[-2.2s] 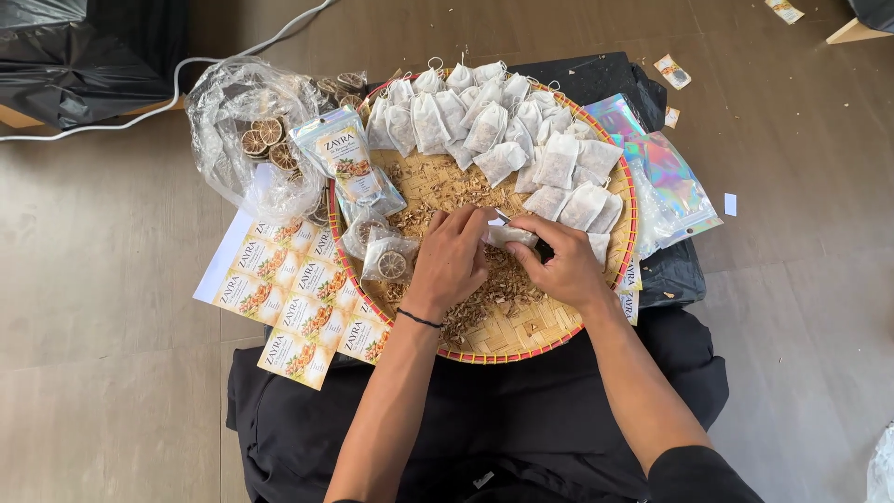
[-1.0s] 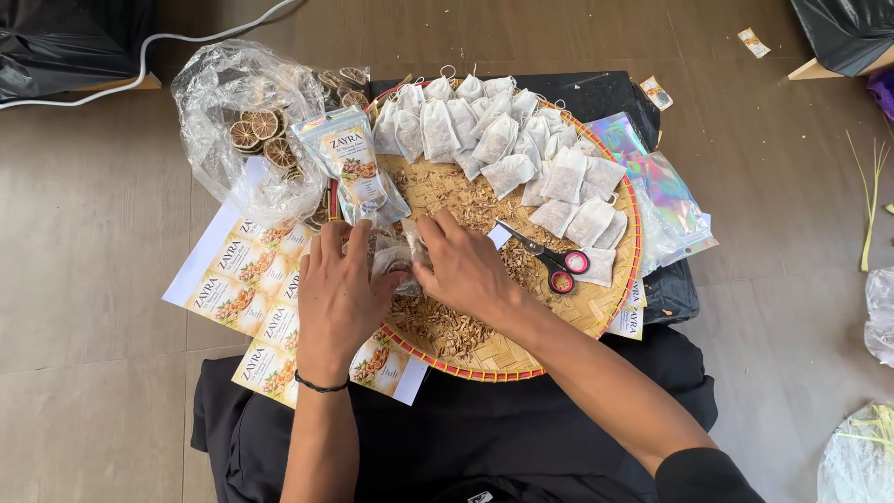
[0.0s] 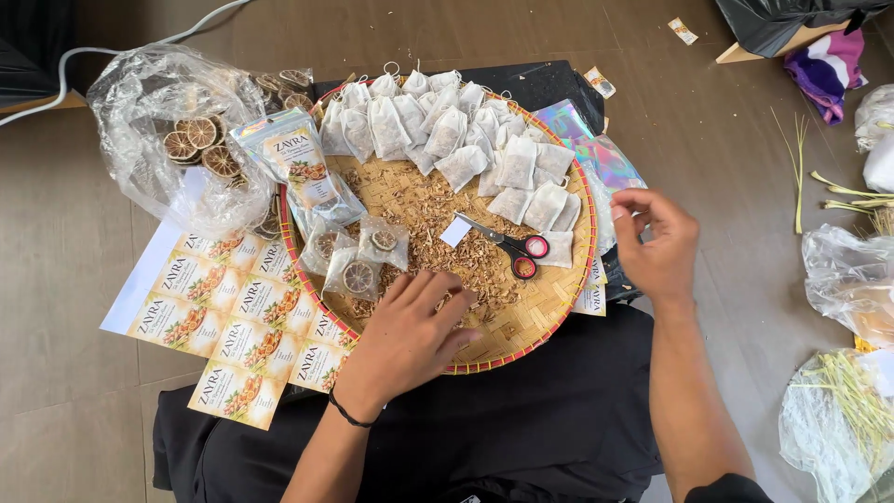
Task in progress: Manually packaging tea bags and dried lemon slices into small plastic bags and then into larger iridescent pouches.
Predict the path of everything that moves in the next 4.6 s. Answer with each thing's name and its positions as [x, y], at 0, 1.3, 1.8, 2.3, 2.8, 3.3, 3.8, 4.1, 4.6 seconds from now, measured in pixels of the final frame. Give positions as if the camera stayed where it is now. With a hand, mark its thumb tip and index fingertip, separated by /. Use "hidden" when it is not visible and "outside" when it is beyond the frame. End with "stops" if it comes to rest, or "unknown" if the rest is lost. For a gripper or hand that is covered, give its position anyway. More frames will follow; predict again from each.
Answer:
iridescent zip pouch: [615, 175] [500, 189] [414, 222] [405, 224] [407, 225] [401, 229] [381, 240] [377, 244] [394, 251]
left hand: [472, 336]/[475, 301] [469, 305]/[459, 281] [440, 283]/[442, 274] [426, 282]/[437, 280] [441, 284]/[443, 293] [434, 284]/[436, 284] [423, 287]/[429, 268] [432, 286]/[432, 271] [448, 305]/[446, 265]
right hand: [617, 207]/[614, 198] [529, 213]/[543, 188] [475, 259]/[458, 219] [428, 285]/[447, 279] [444, 277]/[448, 281] [454, 273]/[463, 284] [447, 265]/[463, 279] [458, 267]/[441, 282] [452, 272]/[445, 266]

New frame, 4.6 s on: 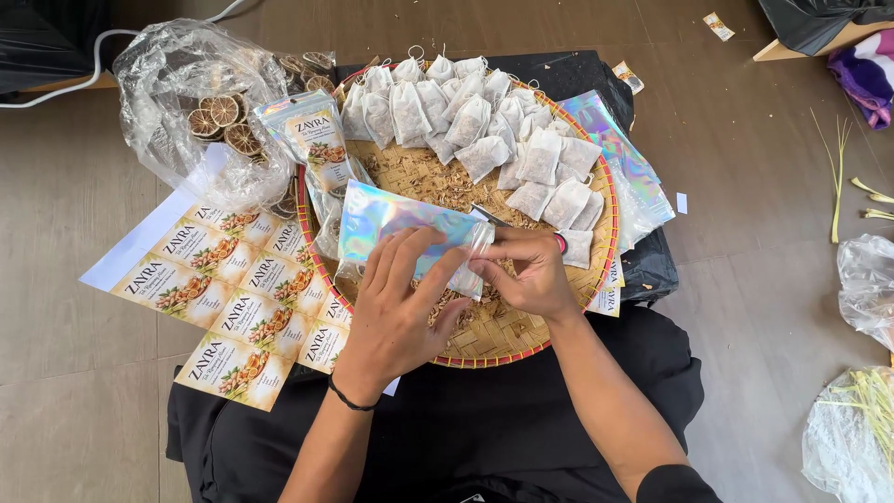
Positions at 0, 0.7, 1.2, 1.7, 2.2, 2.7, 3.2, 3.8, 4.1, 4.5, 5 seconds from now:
iridescent zip pouch: [412, 235] [415, 269] [419, 268] [424, 270] [437, 258] [438, 263] [433, 276] [420, 274] [403, 273] [412, 268] [409, 258]
clear sachet with tea bag and lemon slice: [398, 223] [398, 223] [398, 223] [398, 223] [398, 223] [398, 223] [398, 223] [398, 223] [398, 223] [419, 220] [446, 215]
left hand: [464, 293]/[465, 251] [471, 299]/[465, 223] [470, 307]/[466, 227] [467, 309]/[472, 238] [492, 309]/[479, 212] [486, 298]/[478, 220] [491, 308]/[485, 236] [479, 319]/[464, 241] [453, 312]/[413, 227] [469, 304]/[438, 226] [465, 293]/[425, 214]
right hand: [470, 260]/[464, 253] [467, 268]/[465, 259] [457, 277]/[455, 271] [460, 284]/[461, 273] [483, 253]/[473, 258] [478, 268]/[474, 268] [478, 295]/[475, 284] [513, 243]/[497, 233] [430, 223]/[395, 211] [423, 228]/[391, 232] [463, 221]/[458, 210]

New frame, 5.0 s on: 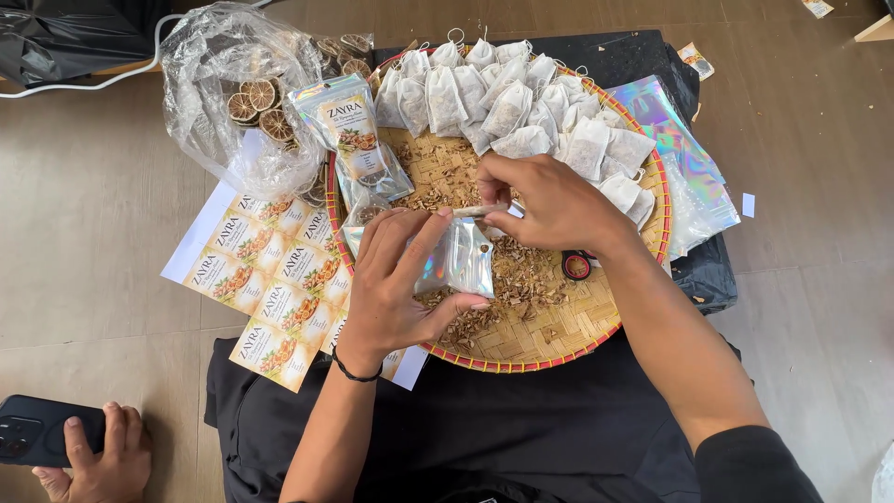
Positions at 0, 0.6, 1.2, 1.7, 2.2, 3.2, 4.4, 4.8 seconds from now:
iridescent zip pouch: [430, 256] [468, 278] [464, 278] [443, 256] [450, 265] [446, 261] [494, 244] [490, 248]
clear sachet with tea bag and lemon slice: [475, 211] [517, 232] [525, 241] [555, 238] [537, 269] [508, 256] [529, 244] [517, 251]
left hand: [489, 296]/[450, 210] [519, 338]/[509, 247] [521, 331]/[516, 245] [515, 281]/[478, 210] [532, 293]/[506, 220] [527, 280]/[504, 215] [492, 260]/[482, 244] [486, 261]/[478, 247]
right hand: [494, 217]/[489, 205] [538, 245]/[535, 227] [527, 245]/[513, 233] [572, 245]/[579, 221] [547, 268]/[540, 251] [515, 278]/[511, 256] [552, 255]/[554, 239] [548, 251]/[548, 241]

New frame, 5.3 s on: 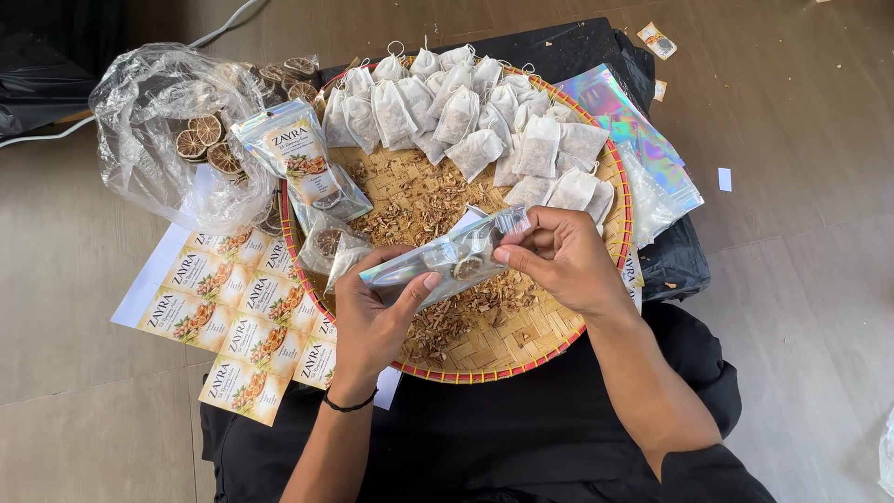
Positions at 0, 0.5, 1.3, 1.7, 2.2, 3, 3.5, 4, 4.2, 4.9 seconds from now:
iridescent zip pouch: [444, 261] [438, 257] [439, 260] [443, 258] [440, 260] [439, 265] [441, 261] [403, 275] [391, 274] [371, 295]
clear sachet with tea bag and lemon slice: [465, 260] [455, 260] [435, 268] [438, 268] [426, 269] [415, 277] [412, 278] hidden hidden hidden
clear sachet with tea bag and lemon slice: [349, 256] [349, 256] [349, 256] [349, 256] [349, 256] [349, 256] [349, 256] [349, 256] [349, 256] [375, 247]
left hand: [437, 275]/[424, 262] [432, 273]/[419, 264] [430, 273]/[414, 258] [436, 276]/[417, 256] [436, 276]/[414, 255] [437, 282]/[413, 261] [439, 285]/[397, 247] [454, 279]/[443, 254] [432, 274]/[430, 257] [399, 287]/[333, 268]
right hand: [498, 252]/[502, 246] [505, 254]/[505, 234] [499, 256]/[507, 243] [487, 268]/[497, 252] [485, 262]/[494, 249] [490, 253]/[482, 247] [500, 252]/[490, 238] [451, 329]/[424, 268] [452, 343]/[414, 271] [382, 275]/[349, 259]

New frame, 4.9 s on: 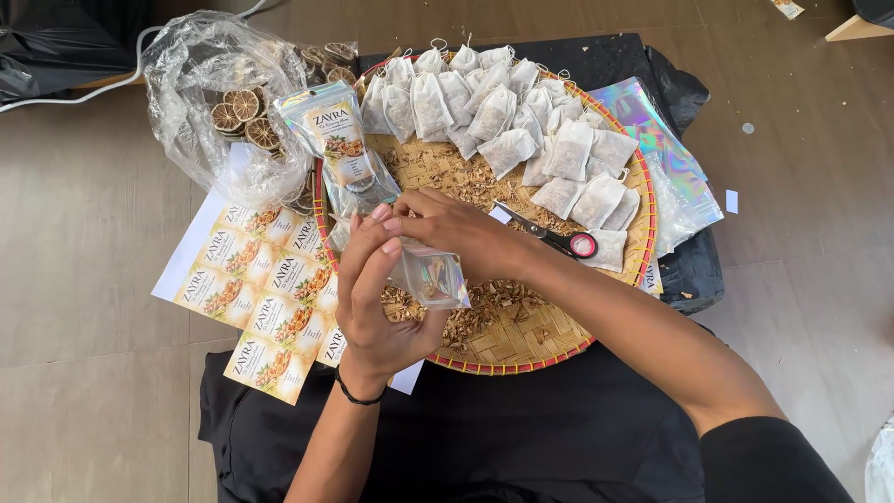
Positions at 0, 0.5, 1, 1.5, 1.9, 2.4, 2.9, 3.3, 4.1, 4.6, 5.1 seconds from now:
iridescent zip pouch: [426, 272] [435, 267] [458, 251] [462, 245] [472, 245] [486, 251] [489, 255] [489, 257] [489, 258] [531, 235] [527, 237]
clear sachet with tea bag and lemon slice: [418, 230] [437, 226] [566, 202] [554, 232] [560, 242] [572, 251] [559, 249] [539, 248] [533, 255] [578, 226] [569, 229]
left hand: [450, 268]/[397, 242] [478, 281]/[430, 233] [501, 277]/[503, 213] [510, 275]/[509, 208] [516, 274]/[521, 209] [534, 280]/[535, 221] [539, 284]/[539, 225] [540, 289]/[540, 227] [546, 285]/[539, 225] [504, 258]/[430, 205] [479, 270]/[468, 257]
right hand: [418, 260]/[388, 241] [422, 250]/[429, 223] [566, 214]/[594, 213] [545, 241]/[563, 239] [556, 257]/[572, 252] [577, 264]/[586, 256] [561, 262]/[572, 256] [550, 251]/[557, 248] [541, 262]/[535, 250] [584, 232]/[593, 236] [577, 246]/[593, 238]

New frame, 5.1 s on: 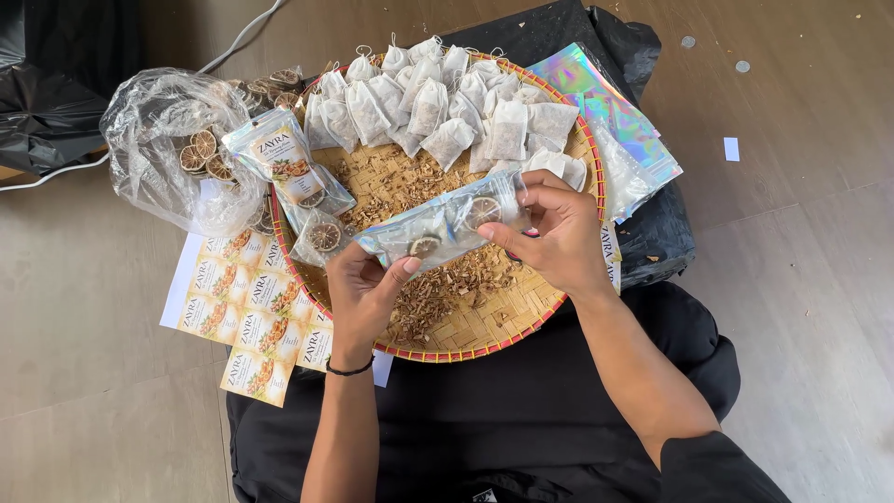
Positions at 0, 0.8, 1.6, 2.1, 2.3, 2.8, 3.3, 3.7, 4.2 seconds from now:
iridescent zip pouch: [443, 225] [440, 231] [440, 234] [435, 234] [435, 235] [441, 224] [423, 230] [443, 229] [447, 229]
clear sachet with tea bag and lemon slice: [420, 242] [417, 249] [419, 253] [411, 250] [411, 254] [414, 241] [396, 249] [415, 252] [419, 253]
clear sachet with tea bag and lemon slice: [482, 211] [466, 227] [464, 229] [448, 234] [445, 238] [446, 228] [424, 231] [437, 228] [439, 228]
clear sachet with tea bag and lemon slice: [321, 238] [321, 238] [321, 238] [321, 238] [321, 238] [321, 238] [321, 238] [331, 236] [343, 238]
left hand: [410, 263]/[400, 252] [412, 259]/[407, 244] [409, 264]/[405, 261] [410, 256]/[405, 248] [413, 257]/[406, 248] [411, 245]/[374, 216] [388, 241]/[355, 218] [349, 263]/[312, 221] [343, 257]/[314, 220]
right hand: [482, 227]/[499, 217] [479, 227]/[483, 218] [471, 235]/[486, 226] [472, 236]/[475, 236] [479, 234]/[474, 238] [481, 226]/[473, 228] [469, 229]/[464, 227] [480, 225]/[477, 220] [485, 225]/[479, 213]

